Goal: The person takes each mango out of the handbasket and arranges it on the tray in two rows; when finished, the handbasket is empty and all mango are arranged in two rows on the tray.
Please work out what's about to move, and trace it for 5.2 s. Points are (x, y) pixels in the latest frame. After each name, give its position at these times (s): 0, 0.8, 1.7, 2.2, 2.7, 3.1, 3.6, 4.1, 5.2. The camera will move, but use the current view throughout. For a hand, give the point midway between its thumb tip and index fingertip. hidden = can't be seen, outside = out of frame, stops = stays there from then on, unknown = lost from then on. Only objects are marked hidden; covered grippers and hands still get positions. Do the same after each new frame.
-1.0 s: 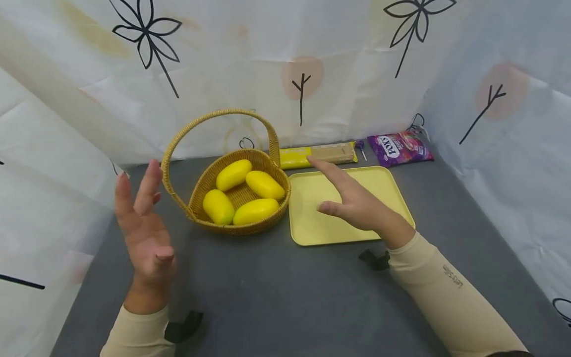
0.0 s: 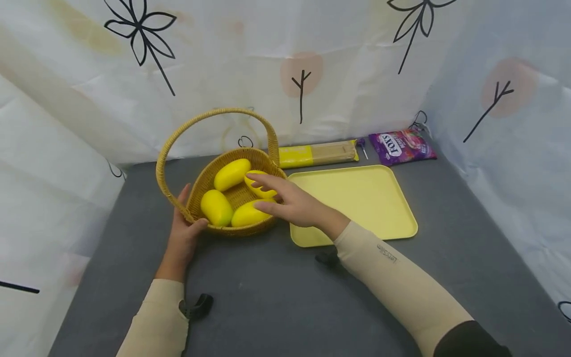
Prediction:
yellow mango: (251, 213) (246, 213) (251, 193) (281, 184) (309, 177) (318, 182) stops
right hand: (247, 189) (238, 212) (247, 187) (283, 176) (311, 168) (319, 171) (319, 172) stops

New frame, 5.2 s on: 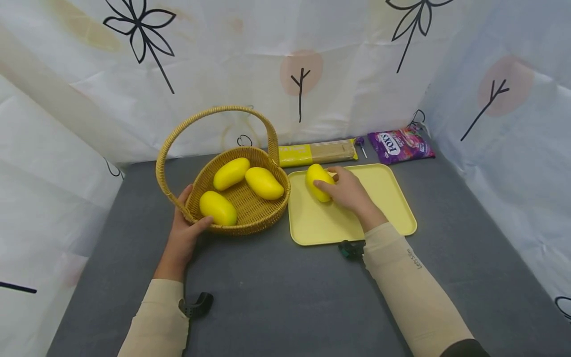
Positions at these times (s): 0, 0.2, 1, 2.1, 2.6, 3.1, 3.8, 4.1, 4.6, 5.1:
yellow mango: (264, 182) (264, 182) (264, 182) (264, 182) (254, 184) (248, 190) (249, 179) (260, 181) (285, 181) (318, 175)
right hand: (321, 175) (322, 170) (311, 150) (242, 177) (242, 190) (242, 190) (248, 176) (261, 175) (287, 176) (322, 169)

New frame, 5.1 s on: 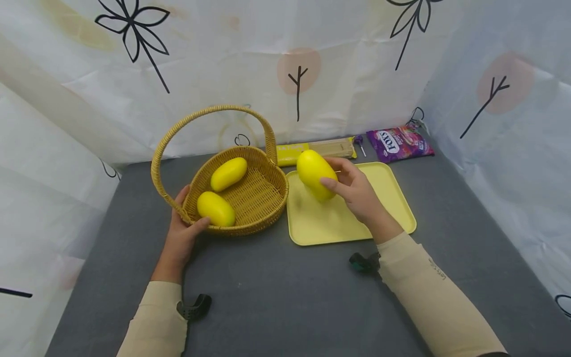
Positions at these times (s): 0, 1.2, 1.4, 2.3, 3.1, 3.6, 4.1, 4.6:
yellow mango: (317, 175) (349, 177) stops
right hand: (321, 168) (355, 167) (355, 168) (354, 168) (355, 169) (360, 160) (356, 149) (323, 166)

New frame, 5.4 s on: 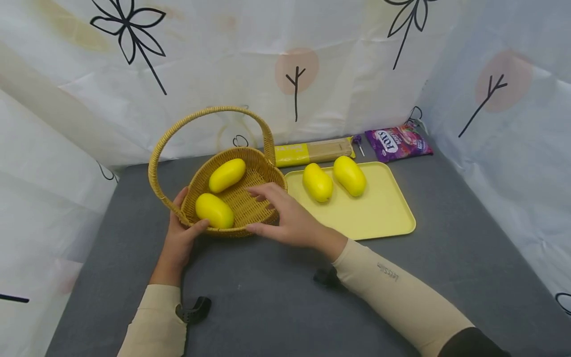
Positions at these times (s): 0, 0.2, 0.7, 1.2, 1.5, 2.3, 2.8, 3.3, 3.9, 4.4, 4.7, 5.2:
yellow mango: (214, 210) (214, 210) (214, 210) (213, 210) (214, 211) (214, 207) (217, 190) (237, 195) (268, 201) (294, 210) (310, 215) (321, 216)
right hand: (246, 210) (230, 209) (213, 201) (210, 211) (213, 210) (215, 205) (219, 191) (242, 197) (274, 206) (298, 213) (313, 218) (323, 218)

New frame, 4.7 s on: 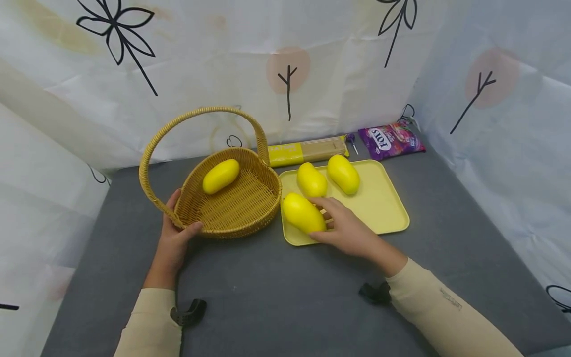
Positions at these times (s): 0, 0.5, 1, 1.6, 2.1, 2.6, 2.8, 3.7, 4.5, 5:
yellow mango: (304, 214) (315, 215) stops
right hand: (308, 217) (318, 217) (320, 218) (320, 218) (321, 217) (320, 216) (320, 215) (324, 208) (321, 186) (283, 186)

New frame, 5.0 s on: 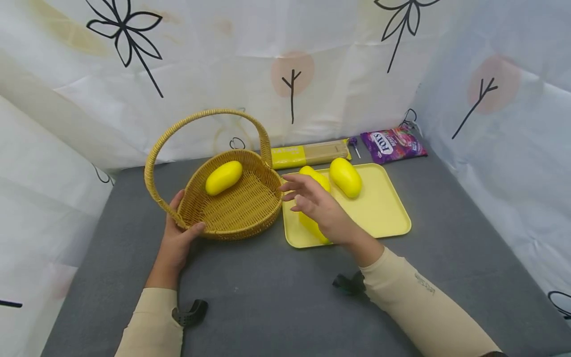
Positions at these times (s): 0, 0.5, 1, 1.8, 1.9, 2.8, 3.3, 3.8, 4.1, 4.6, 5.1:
yellow mango: (224, 178) (224, 178) (224, 178) (221, 178) (221, 178) (222, 189) (216, 188) (215, 179) (220, 183) (248, 196) (288, 206)
right hand: (286, 188) (240, 200) (221, 188) (219, 186) (219, 186) (224, 191) (217, 189) (215, 181) (221, 185) (248, 198) (289, 208)

